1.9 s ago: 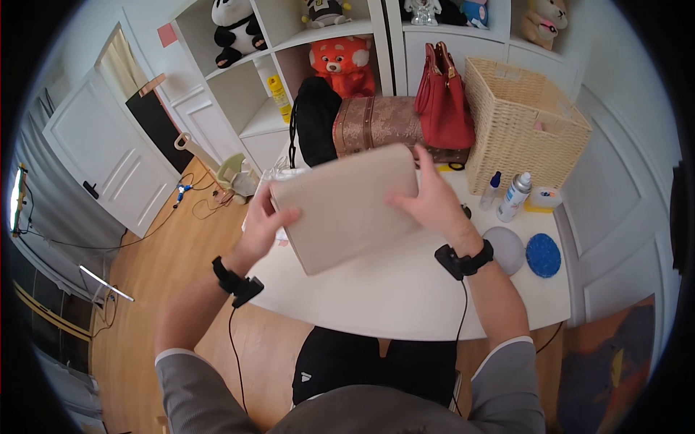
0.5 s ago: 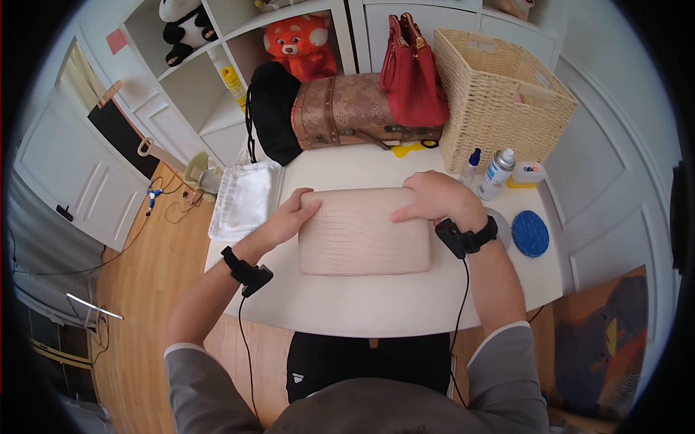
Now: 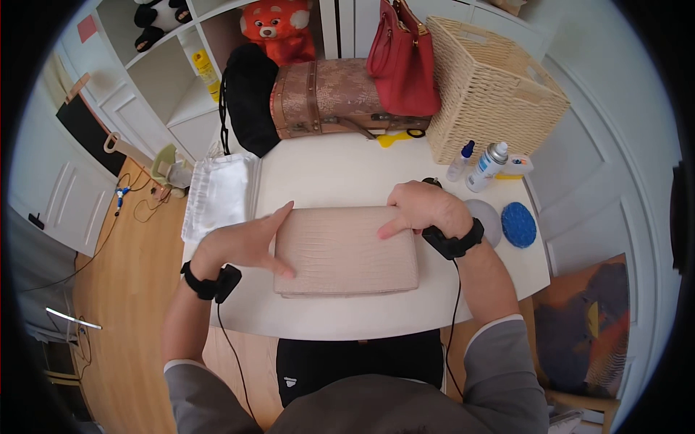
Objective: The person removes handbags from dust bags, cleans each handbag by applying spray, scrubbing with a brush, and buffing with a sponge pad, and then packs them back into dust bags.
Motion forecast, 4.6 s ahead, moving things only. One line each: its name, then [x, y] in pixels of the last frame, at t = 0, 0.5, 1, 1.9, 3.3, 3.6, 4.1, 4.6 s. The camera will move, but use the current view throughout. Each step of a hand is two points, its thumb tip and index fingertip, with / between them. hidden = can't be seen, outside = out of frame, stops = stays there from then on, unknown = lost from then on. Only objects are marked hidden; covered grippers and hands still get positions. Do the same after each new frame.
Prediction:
beige crocodile-pattern clutch handbag: [345, 250] [350, 253] [347, 254] [346, 253] [348, 251] [347, 253] [322, 257] [350, 253]
white and blue aerosol can: [486, 167] [486, 167] [478, 169] [500, 169] [417, 244] [419, 281] [305, 275] [378, 250]
left hand: [290, 281]/[287, 204] [288, 276]/[278, 223] [282, 257]/[290, 220] [286, 257]/[285, 221] [287, 248]/[292, 211] [281, 253]/[283, 216] stops
right hand: [381, 238]/[401, 221] [477, 227]/[485, 205] [469, 153]/[479, 126] [505, 132]/[518, 95] [414, 239]/[410, 212] [424, 278]/[420, 253] [315, 275]/[300, 250] [397, 236]/[401, 206]

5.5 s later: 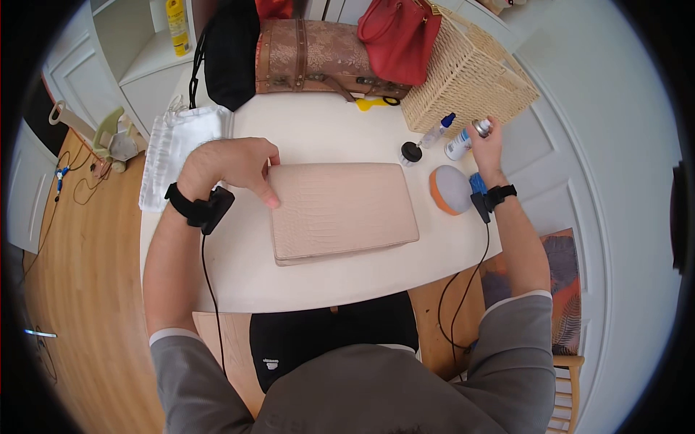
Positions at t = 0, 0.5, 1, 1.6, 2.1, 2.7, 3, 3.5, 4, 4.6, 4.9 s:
white and blue aerosol can: [466, 140] [441, 145] stops
small clear spray bottle with blue cap: [437, 131] [437, 131] [453, 122] [357, 152] [403, 215] [340, 259] [399, 205] [466, 139] [444, 132] [439, 132] [438, 132]
right hand: [469, 124]/[482, 117] [441, 123]/[450, 118] [454, 113]/[455, 95] [345, 169]/[342, 131] [403, 221]/[391, 198] [350, 271]/[322, 256] [415, 229]/[411, 220] [458, 133]/[458, 132] [447, 118]/[452, 115] [452, 115]/[463, 109] [408, 155]/[408, 136]

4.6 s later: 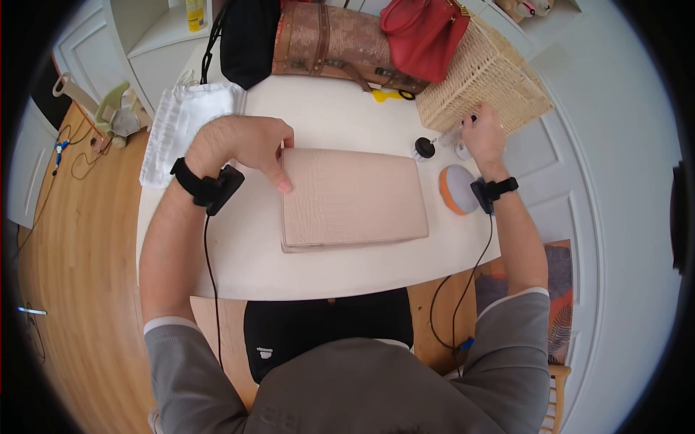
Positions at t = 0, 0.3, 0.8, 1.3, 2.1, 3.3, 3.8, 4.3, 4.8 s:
beige crocodile-pattern clutch handbag: [354, 199] [354, 198] [343, 220] [341, 203] [326, 188] [352, 199] [354, 199] [353, 199] [343, 207]
round black brush with white bristles: [424, 149] [424, 147] [322, 188] [311, 140] [333, 221] [408, 177] [422, 167] [411, 168] [284, 133]
left hand: [277, 194]/[280, 152] [279, 194]/[281, 153] [281, 150]/[279, 154] [272, 154]/[280, 155] [285, 186]/[283, 153] [283, 181]/[281, 149] [284, 181]/[281, 147] [283, 182]/[281, 150] [283, 181]/[261, 134]
right hand: [468, 116]/[479, 111] [422, 151]/[423, 132] [327, 209]/[315, 176] [310, 154]/[312, 130] [338, 228]/[336, 201] [404, 194]/[407, 169] [419, 179]/[426, 159] [408, 180]/[412, 159] [280, 142]/[282, 125]

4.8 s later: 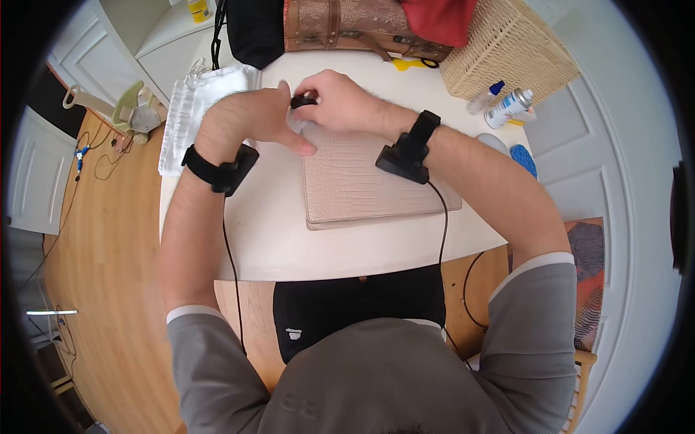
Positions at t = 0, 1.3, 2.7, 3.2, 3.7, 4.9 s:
beige crocodile-pattern clutch handbag: [369, 180] [379, 176] [371, 118] [389, 128] [357, 119] [336, 115]
round black brush with white bristles: [301, 106] [482, 161] [382, 55] [398, 46] [391, 61] [374, 69]
left hand: [303, 155]/[278, 111] [302, 155]/[306, 121] [366, 130]/[346, 46] [402, 121]/[357, 55] [361, 66]/[324, 51] [322, 82]/[292, 63]
right hand: [298, 116]/[299, 99] [484, 175]/[482, 154] [378, 66]/[388, 41] [405, 53]/[404, 24] [390, 71]/[394, 50] [375, 83]/[376, 59]

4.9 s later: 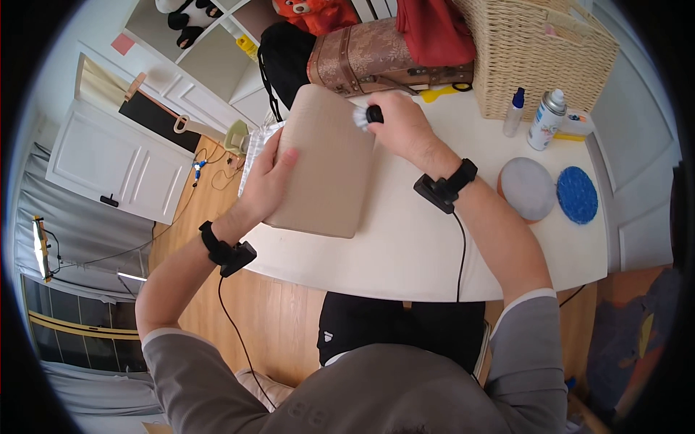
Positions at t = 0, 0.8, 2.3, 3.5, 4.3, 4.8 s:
beige crocodile-pattern clutch handbag: [324, 165] [317, 165] [321, 161] [368, 171] [365, 147] [371, 169]
round black brush with white bristles: [369, 115] [349, 158] [342, 215] [426, 82] [400, 168] [383, 113]
left hand: [295, 147]/[291, 130] [284, 144]/[286, 132] [282, 127]/[305, 134] [341, 182]/[358, 123] [347, 120]/[345, 130] [356, 160]/[360, 123]
right hand: [372, 127]/[370, 105] [356, 165]/[348, 149] [355, 212]/[347, 203] [427, 99]/[424, 73] [419, 172]/[415, 166] [391, 127]/[377, 97]

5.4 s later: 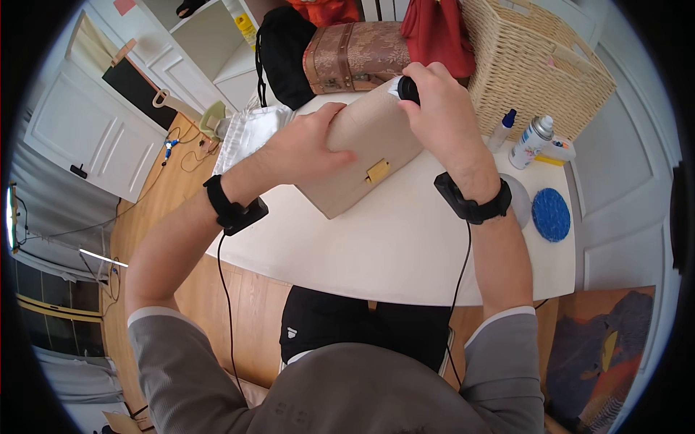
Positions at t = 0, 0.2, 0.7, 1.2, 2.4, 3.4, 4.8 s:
beige crocodile-pattern clutch handbag: [367, 150] [359, 153] [335, 172] [341, 143] [345, 116] [323, 131] [317, 130]
round black brush with white bristles: [405, 89] [393, 97] [338, 139] hidden [315, 177] [293, 227] [329, 179]
left hand: [348, 157]/[339, 113] [328, 178]/[332, 120] [324, 200]/[314, 137] [304, 144]/[312, 138] [317, 129]/[303, 123] [292, 136]/[285, 128] [289, 130]/[285, 127]
right hand: [405, 100]/[410, 80] [393, 110]/[398, 91] [340, 153]/[334, 129] [361, 163]/[355, 139] [319, 196]/[320, 165] [304, 244]/[301, 218] [335, 189]/[337, 172]

